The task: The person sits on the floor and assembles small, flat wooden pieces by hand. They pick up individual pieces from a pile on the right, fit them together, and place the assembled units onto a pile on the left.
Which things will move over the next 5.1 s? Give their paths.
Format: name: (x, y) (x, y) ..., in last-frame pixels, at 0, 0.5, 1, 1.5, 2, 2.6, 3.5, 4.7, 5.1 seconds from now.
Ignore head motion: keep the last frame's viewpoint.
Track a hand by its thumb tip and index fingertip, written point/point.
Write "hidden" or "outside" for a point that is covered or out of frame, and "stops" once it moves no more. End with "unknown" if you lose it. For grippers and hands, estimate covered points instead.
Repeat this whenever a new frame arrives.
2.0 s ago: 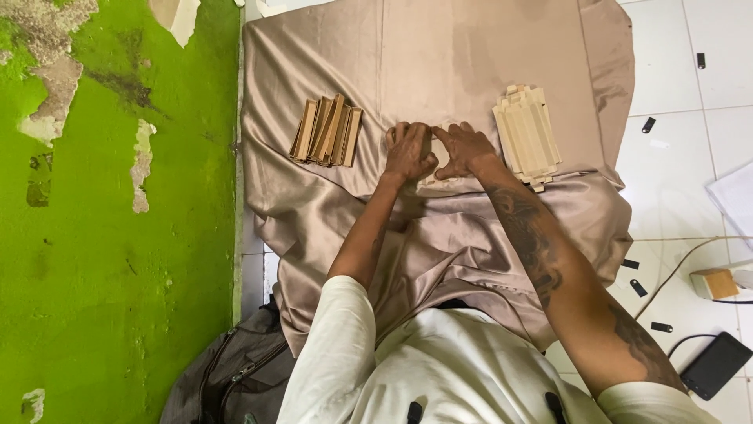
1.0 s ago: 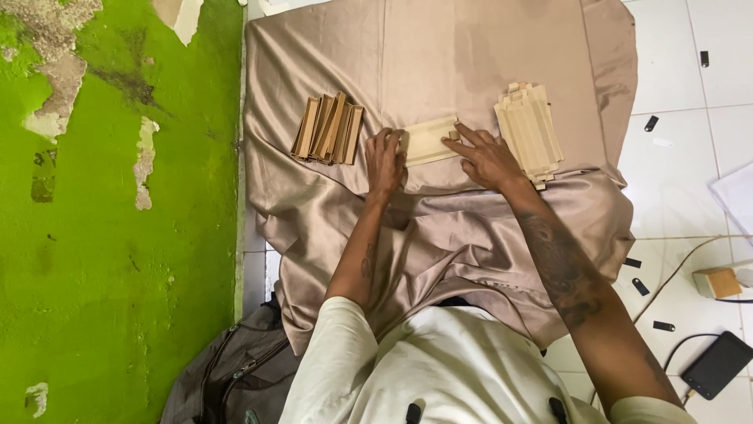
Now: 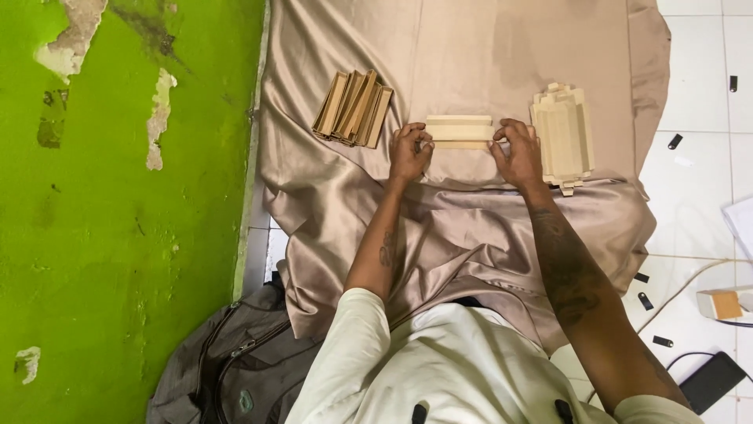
left hand: (432, 145)/(430, 139) (433, 141)/(431, 141) (435, 143)/(430, 142) (435, 141)/(430, 140) (435, 140)/(431, 139) (445, 139)/(444, 140) (467, 161)/(461, 146) (458, 153)/(456, 150) (450, 147)/(445, 139)
right hand: (489, 143)/(494, 139) (488, 145)/(486, 140) (483, 146)/(485, 140) (484, 147)/(485, 140) (486, 146)/(486, 139) (479, 152)/(470, 145) (476, 157)/(467, 153) (464, 143)/(454, 118) (463, 142)/(453, 136)

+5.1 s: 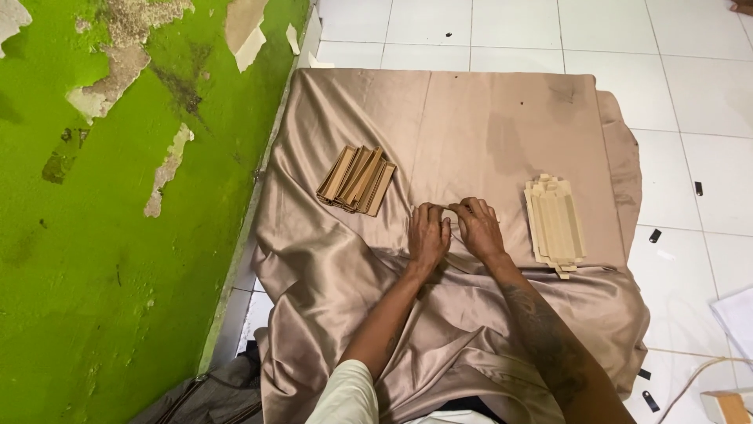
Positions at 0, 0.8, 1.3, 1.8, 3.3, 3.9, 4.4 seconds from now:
tan foldable box piece: (449, 216) (448, 216) (447, 221) (457, 212) (454, 197) stops
left hand: (447, 220)/(442, 212) (446, 224)/(433, 206) (447, 221)/(435, 207) (442, 223)/(431, 222) (449, 226)/(443, 195) (448, 226)/(448, 192) (449, 226)/(449, 191)
right hand: (458, 216)/(450, 210) (462, 216)/(451, 212) (455, 223)/(447, 211) (458, 224)/(467, 206) (464, 226)/(461, 213) (447, 232)/(457, 170) (462, 230)/(457, 178)

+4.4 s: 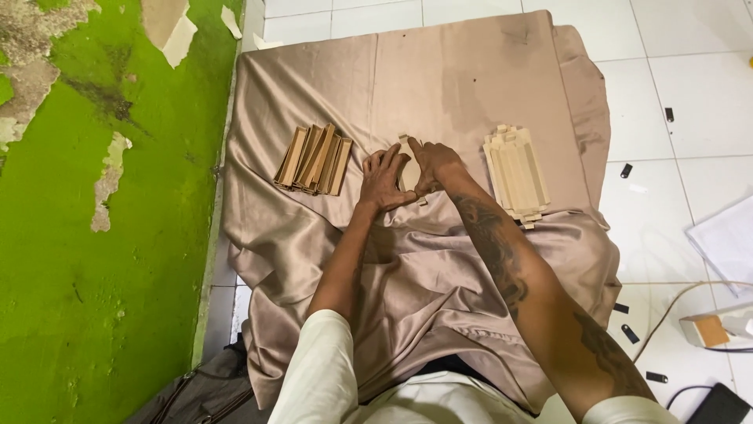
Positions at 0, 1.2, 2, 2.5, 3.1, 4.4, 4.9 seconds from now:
tan foldable box piece: (409, 170) (416, 167) (416, 176) (417, 173) (420, 175) stops
left hand: (413, 196)/(408, 160) (399, 176)/(390, 168) (394, 180)/(392, 165) (399, 173)/(400, 167) (410, 177)/(406, 176) (414, 181)/(406, 174) (415, 180)/(410, 171)
right hand: (424, 197)/(413, 145) (431, 174)/(436, 176) (433, 182)/(441, 180) (432, 180)/(435, 173) (435, 178)/(438, 171) (432, 177)/(432, 167) (437, 178)/(428, 173)

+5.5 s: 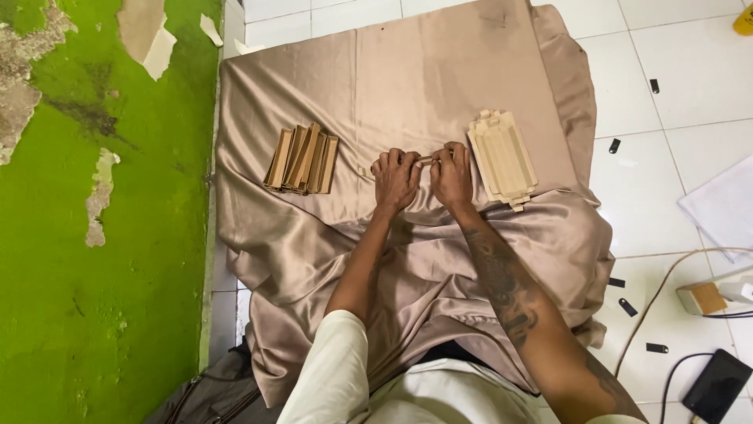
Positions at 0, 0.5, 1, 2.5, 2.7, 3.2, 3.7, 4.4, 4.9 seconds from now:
tan foldable box piece: (419, 161) (403, 165) (407, 164) (419, 152) (429, 139) (405, 156) (411, 154) stops
left hand: (420, 165)/(417, 159) (419, 166)/(418, 151) (421, 165)/(420, 154) (415, 165)/(404, 152) (419, 166)/(412, 153) (393, 167)/(390, 148) (402, 168)/(394, 161) (416, 166)/(410, 155) (416, 162)/(415, 154)
right hand: (435, 163)/(437, 159) (426, 164)/(428, 161) (432, 163)/(435, 142) (443, 138)/(438, 135) (448, 119)/(447, 104) (418, 172)/(411, 156) (435, 167)/(436, 140) (435, 159)/(438, 142) (447, 151)/(439, 145)

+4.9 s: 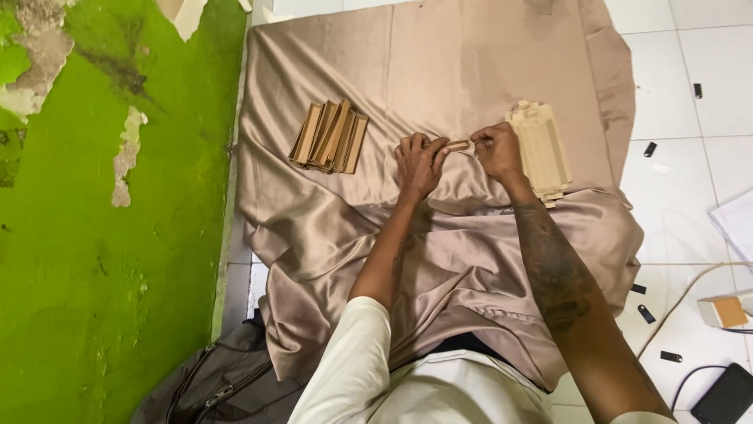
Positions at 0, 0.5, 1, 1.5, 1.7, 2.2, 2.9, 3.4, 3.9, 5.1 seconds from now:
left hand: (448, 150)/(447, 142) (451, 152)/(447, 140) (451, 151)/(446, 141) (451, 153)/(446, 143) (452, 152)/(447, 143) (453, 154)/(446, 141) (421, 168)/(416, 151) stops
right hand: (479, 142)/(472, 136) (474, 144)/(471, 124) (471, 141)/(477, 130) (463, 142)/(468, 140) (465, 144)/(468, 141) (469, 149)/(459, 138) (467, 155)/(462, 140) stops

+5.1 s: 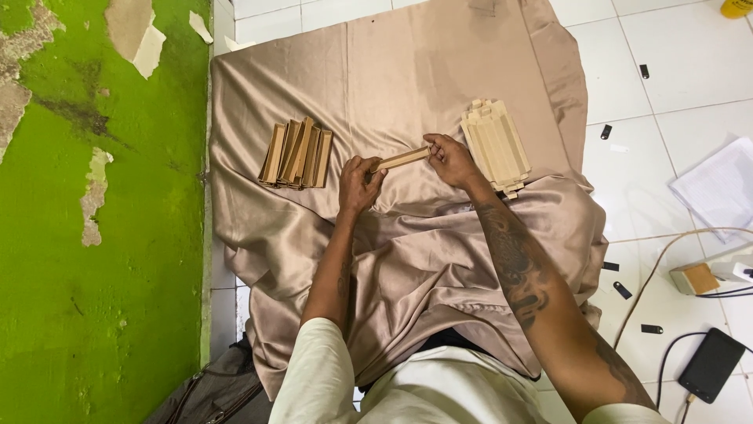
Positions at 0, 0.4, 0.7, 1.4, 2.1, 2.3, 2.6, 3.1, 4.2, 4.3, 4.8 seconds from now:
tan foldable box piece: (402, 159) (403, 161) (403, 161) (403, 160) (402, 160) (402, 159) (403, 160) (403, 160) (315, 126) (293, 133) (279, 144)
left hand: (384, 172)/(381, 161) (386, 173)/(381, 161) (385, 172)/(380, 160) (384, 172)/(379, 160) (385, 171)/(380, 160) (384, 171)/(380, 160) (384, 172)/(379, 160) (384, 171)/(379, 160) (313, 158)/(302, 150) (294, 161)/(282, 157) (278, 166)/(259, 162)

